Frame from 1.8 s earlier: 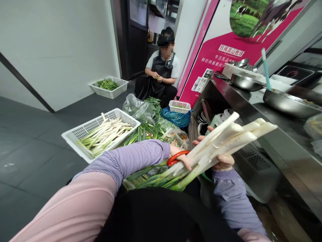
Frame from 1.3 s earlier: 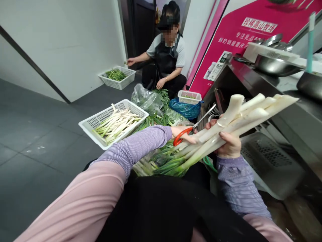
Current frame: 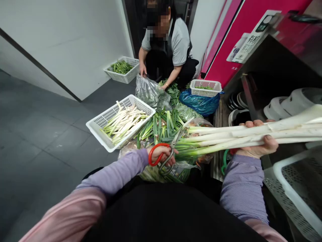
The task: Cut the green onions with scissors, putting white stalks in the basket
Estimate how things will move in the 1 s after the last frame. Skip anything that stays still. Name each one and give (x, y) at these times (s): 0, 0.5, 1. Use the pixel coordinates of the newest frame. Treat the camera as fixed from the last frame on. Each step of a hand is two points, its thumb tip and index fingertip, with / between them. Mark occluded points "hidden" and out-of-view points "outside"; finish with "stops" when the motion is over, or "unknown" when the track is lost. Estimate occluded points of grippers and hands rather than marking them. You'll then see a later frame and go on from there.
red and gray handled scissors: (172, 146) (178, 165) (187, 151)
bunch of green onions: (241, 137) (232, 133) (225, 129)
left hand: (173, 155)/(178, 154) (174, 178)/(185, 171) (192, 160)/(195, 154)

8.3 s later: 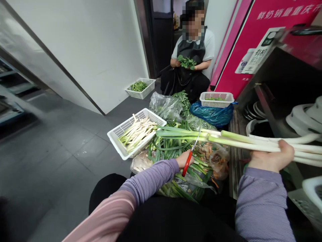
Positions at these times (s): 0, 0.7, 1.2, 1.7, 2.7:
red and gray handled scissors: (191, 153) (189, 171) (137, 153) (116, 148) (148, 152)
bunch of green onions: (252, 143) hidden hidden (143, 134) (143, 134)
left hand: (194, 163)/(196, 157) (195, 173)/(197, 176) (142, 154)/(141, 148) (121, 148)/(125, 147) (154, 155)/(153, 154)

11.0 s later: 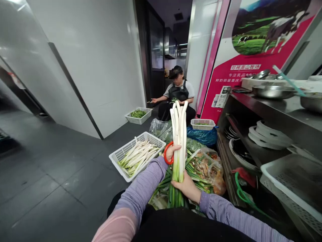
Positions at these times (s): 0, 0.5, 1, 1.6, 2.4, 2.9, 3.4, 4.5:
red and gray handled scissors: (170, 152) (179, 153) (198, 158) (188, 148) (191, 178) (190, 164) (191, 164) (191, 173)
bunch of green onions: (179, 153) (186, 158) (200, 160) (212, 161) (219, 153) (221, 150) hidden hidden
left hand: (181, 147)/(185, 148) (191, 150)/(192, 149) (209, 163)/(198, 153) (197, 154)/(191, 148) (193, 186)/(195, 178) (192, 172)/(193, 166) (194, 165)/(196, 169) (192, 182)/(196, 176)
right hand: (171, 182)/(175, 172) (186, 131)/(191, 128) unknown

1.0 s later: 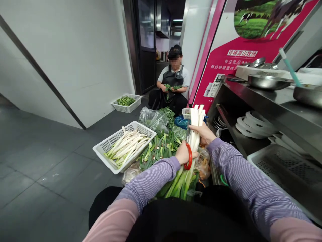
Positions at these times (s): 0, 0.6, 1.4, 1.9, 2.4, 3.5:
red and gray handled scissors: (188, 151) (179, 140) (180, 170) (179, 156) (181, 156) (180, 165)
bunch of green onions: (190, 153) (202, 153) (209, 144) (212, 141) hidden hidden
left hand: (199, 156)/(189, 145) (187, 147)/(181, 140) (182, 178)/(184, 169) (182, 164)/(183, 157) (184, 157)/(185, 160) (181, 174)/(185, 167)

